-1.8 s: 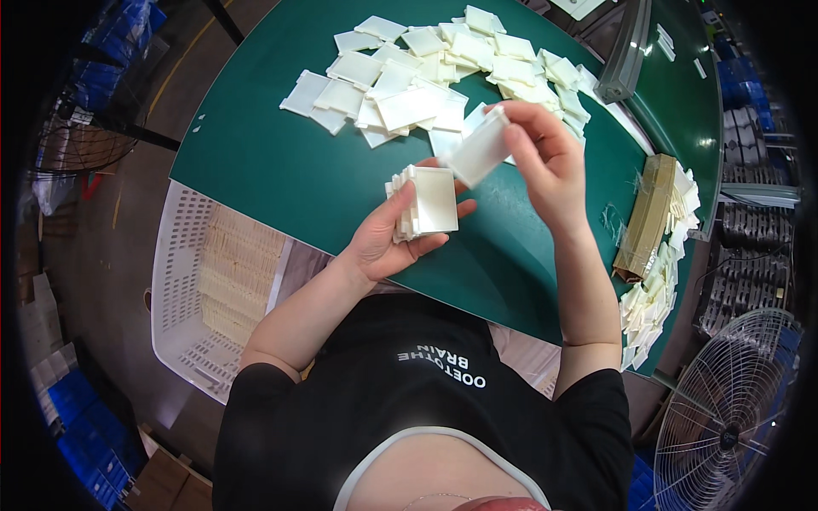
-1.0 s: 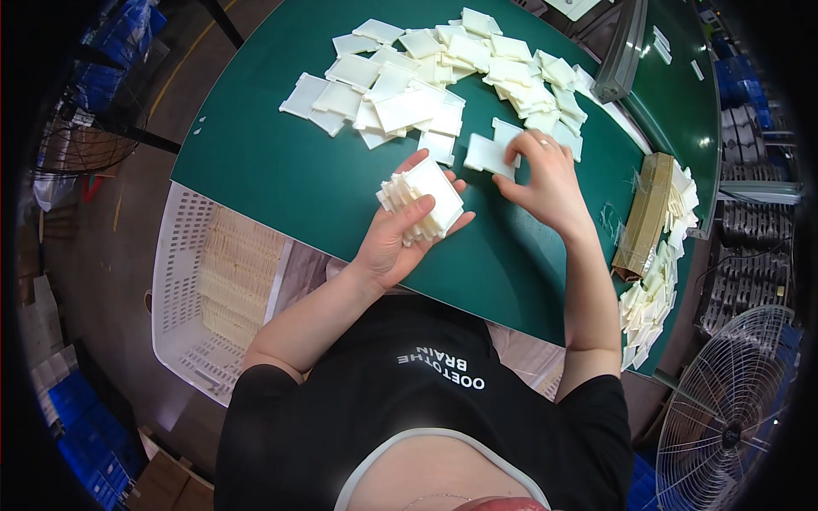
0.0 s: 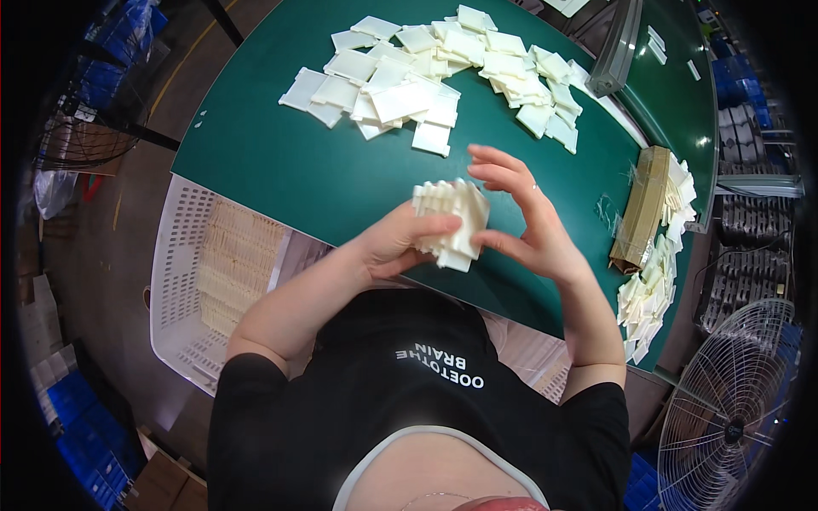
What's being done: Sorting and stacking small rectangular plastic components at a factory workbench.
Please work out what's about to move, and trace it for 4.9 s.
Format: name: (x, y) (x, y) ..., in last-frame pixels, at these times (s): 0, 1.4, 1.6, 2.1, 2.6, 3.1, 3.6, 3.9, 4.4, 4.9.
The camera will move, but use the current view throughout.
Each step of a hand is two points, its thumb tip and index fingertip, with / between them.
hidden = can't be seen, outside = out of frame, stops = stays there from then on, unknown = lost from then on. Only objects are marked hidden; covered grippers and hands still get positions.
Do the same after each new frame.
stack of white plastic plates: (452, 222) (486, 230) (293, 166) (268, 322) (274, 320) (275, 318) hidden hidden hidden hidden
white plastic plate: hidden hidden hidden hidden hidden hidden hidden hidden (492, 166) (463, 219)
left hand: (455, 216)/(471, 198) (464, 243)/(473, 202) (285, 213)/(273, 153) (273, 332)/(257, 319) (289, 325)/(268, 310) (287, 323)/(266, 311) (261, 321)/(269, 321) (215, 274)/(209, 257) (422, 201)/(440, 187) (461, 188)/(488, 187)
right hand: (475, 239)/(465, 185) (462, 241)/(502, 169) (436, 238)/(453, 177) (354, 222)/(331, 190) (355, 221)/(332, 190) (351, 223)/(327, 193) (336, 240)/(317, 207) (433, 133)/(448, 100) (503, 200)/(515, 170) (559, 146)/(573, 132)

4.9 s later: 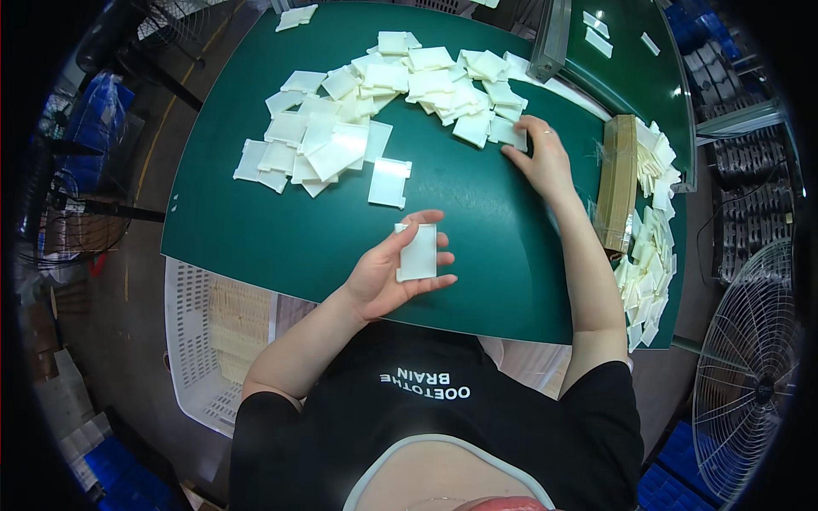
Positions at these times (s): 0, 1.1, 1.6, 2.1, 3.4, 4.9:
white plastic plate: (507, 133) (501, 139) (501, 139) (516, 157) hidden hidden
left hand: (406, 223)/(436, 213) (453, 155)/(487, 159) (454, 155)/(476, 146) (456, 161)/(479, 162) (468, 178)/(480, 167) (459, 160)/(474, 152)
right hand: (511, 147)/(521, 128) (511, 212)/(502, 190) (479, 164)/(497, 174) (520, 184)/(529, 161) (591, 54)/(597, 35) (514, 83)/(506, 74)

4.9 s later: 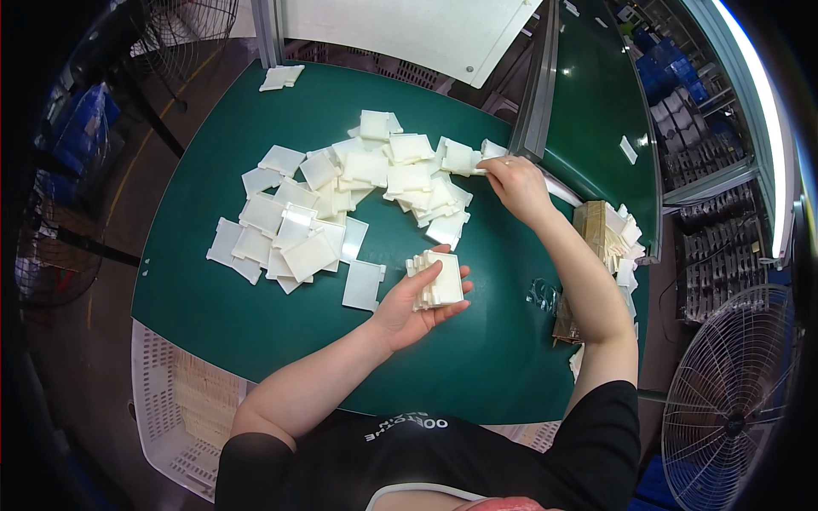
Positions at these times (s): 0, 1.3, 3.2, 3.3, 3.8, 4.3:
stack of white plastic plates: (437, 280) (438, 275) (437, 283) (452, 301) (438, 359) (431, 347)
left hand: (433, 263)/(447, 251) (438, 258)/(442, 239) (441, 276)/(446, 262) (458, 295)/(461, 279) (433, 347)/(431, 323) unknown
right hand: (492, 177)/(485, 168) (459, 302)/(466, 261) (464, 302)/(462, 290) (479, 319)/(478, 301) (435, 383)/(439, 345) (419, 366)/(442, 319)

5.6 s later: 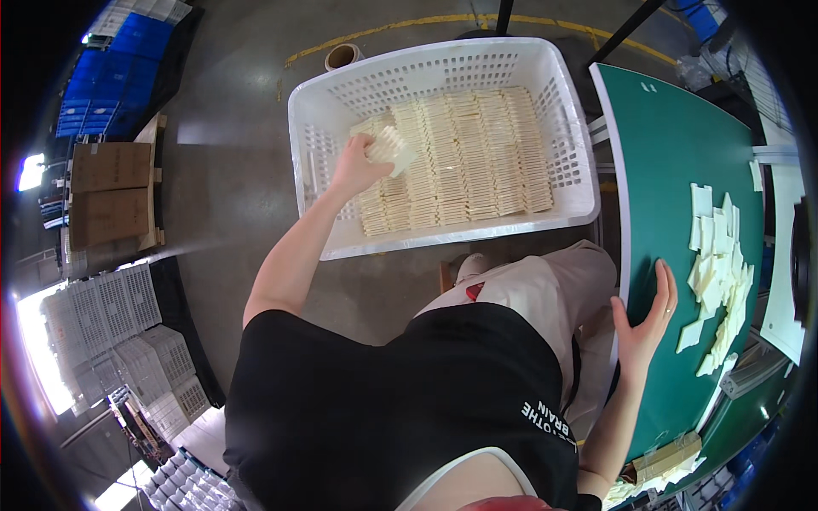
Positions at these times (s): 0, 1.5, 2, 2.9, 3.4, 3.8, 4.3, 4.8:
stack of white plastic plates: (386, 146) (384, 125) (389, 125) hidden hidden hidden hidden hidden
stack of white plastic plates: hidden hidden hidden hidden hidden (670, 371) (674, 349) (673, 374)
white plastic plate: (690, 336) (690, 336) (690, 336) (690, 365) (664, 362) hidden hidden hidden
white plastic plate: hidden hidden hidden (717, 374) (691, 369) (675, 375) hidden hidden
white plastic plate: hidden hidden hidden hidden hidden hidden (690, 371) (671, 382)
left hand: (388, 164)/(374, 135) (381, 137)/(374, 112) (389, 137)/(369, 112) (675, 331)/(676, 327) (689, 340)/(678, 362) (698, 354)/(685, 370) (693, 341)/(687, 351) (694, 360)/(694, 356)
right hand: (621, 302)/(661, 266) (624, 299)/(652, 264) (625, 300)/(653, 265) (671, 379)/(689, 368) (678, 373)/(694, 378) (672, 389)/(697, 376) (681, 377)/(688, 388) (679, 390)/(677, 405)

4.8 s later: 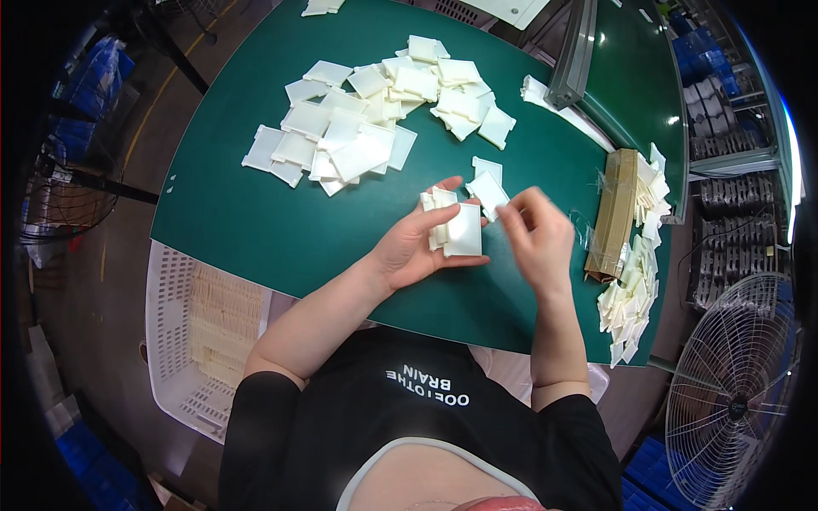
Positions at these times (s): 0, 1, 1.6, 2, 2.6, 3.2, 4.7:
stack of white plastic plates: (454, 224) (432, 204) (447, 210) (417, 192) (424, 192) (428, 189) (450, 203)
white plastic plate: (488, 171) (506, 173) hidden hidden hidden hidden hidden
white plastic plate: (496, 126) (496, 126) (496, 126) (455, 169) hidden hidden hidden
left hand: (443, 193)/(457, 177) (431, 182)/(445, 174) (456, 202)/(463, 179) (429, 177)/(418, 152) (426, 177)/(434, 152) (435, 176)/(429, 154) (456, 197)/(461, 169)
right hand: (484, 217)/(511, 218) (497, 192)/(510, 161) (498, 144)/(511, 115) (457, 152)/(475, 160) (481, 108)/(486, 105) (456, 147)/(472, 132) (527, 154)/(534, 147)

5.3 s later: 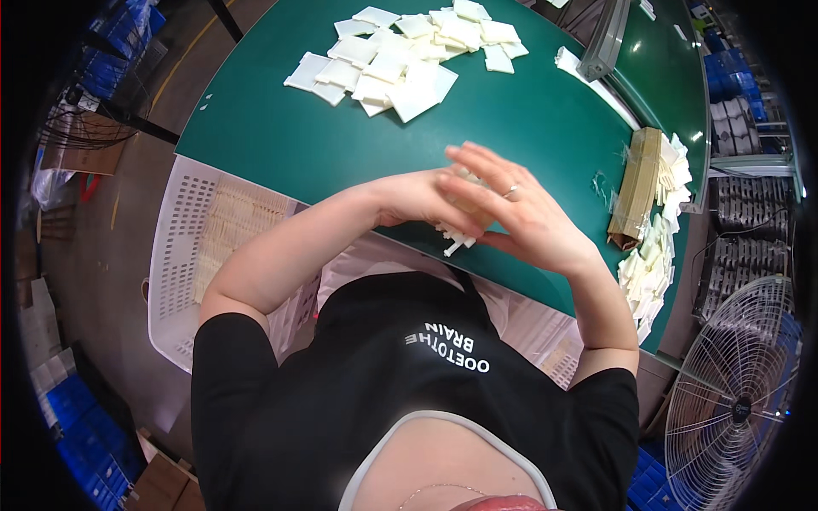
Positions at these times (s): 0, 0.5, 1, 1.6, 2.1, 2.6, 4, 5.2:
stack of white plastic plates: (460, 220) (464, 201) (465, 197) (480, 198) (203, 306) (213, 304) hidden hidden
stack of white plastic plates: hidden hidden hidden hidden hidden hidden (405, 204) (382, 188)
left hand: (478, 223)/(489, 193) (431, 164)/(453, 137) (441, 172)/(454, 140) (456, 223)/(460, 173) (212, 312)/(190, 308) (231, 305)/(208, 294) (389, 162)/(435, 165) (367, 161)/(401, 150)
right hand: (484, 227)/(456, 175) (455, 224)/(476, 163) (451, 222)/(478, 162) (457, 219)/(495, 143) (344, 208)/(311, 163) (352, 199)/(312, 164) (436, 138)/(438, 101) (397, 93)/(381, 67)

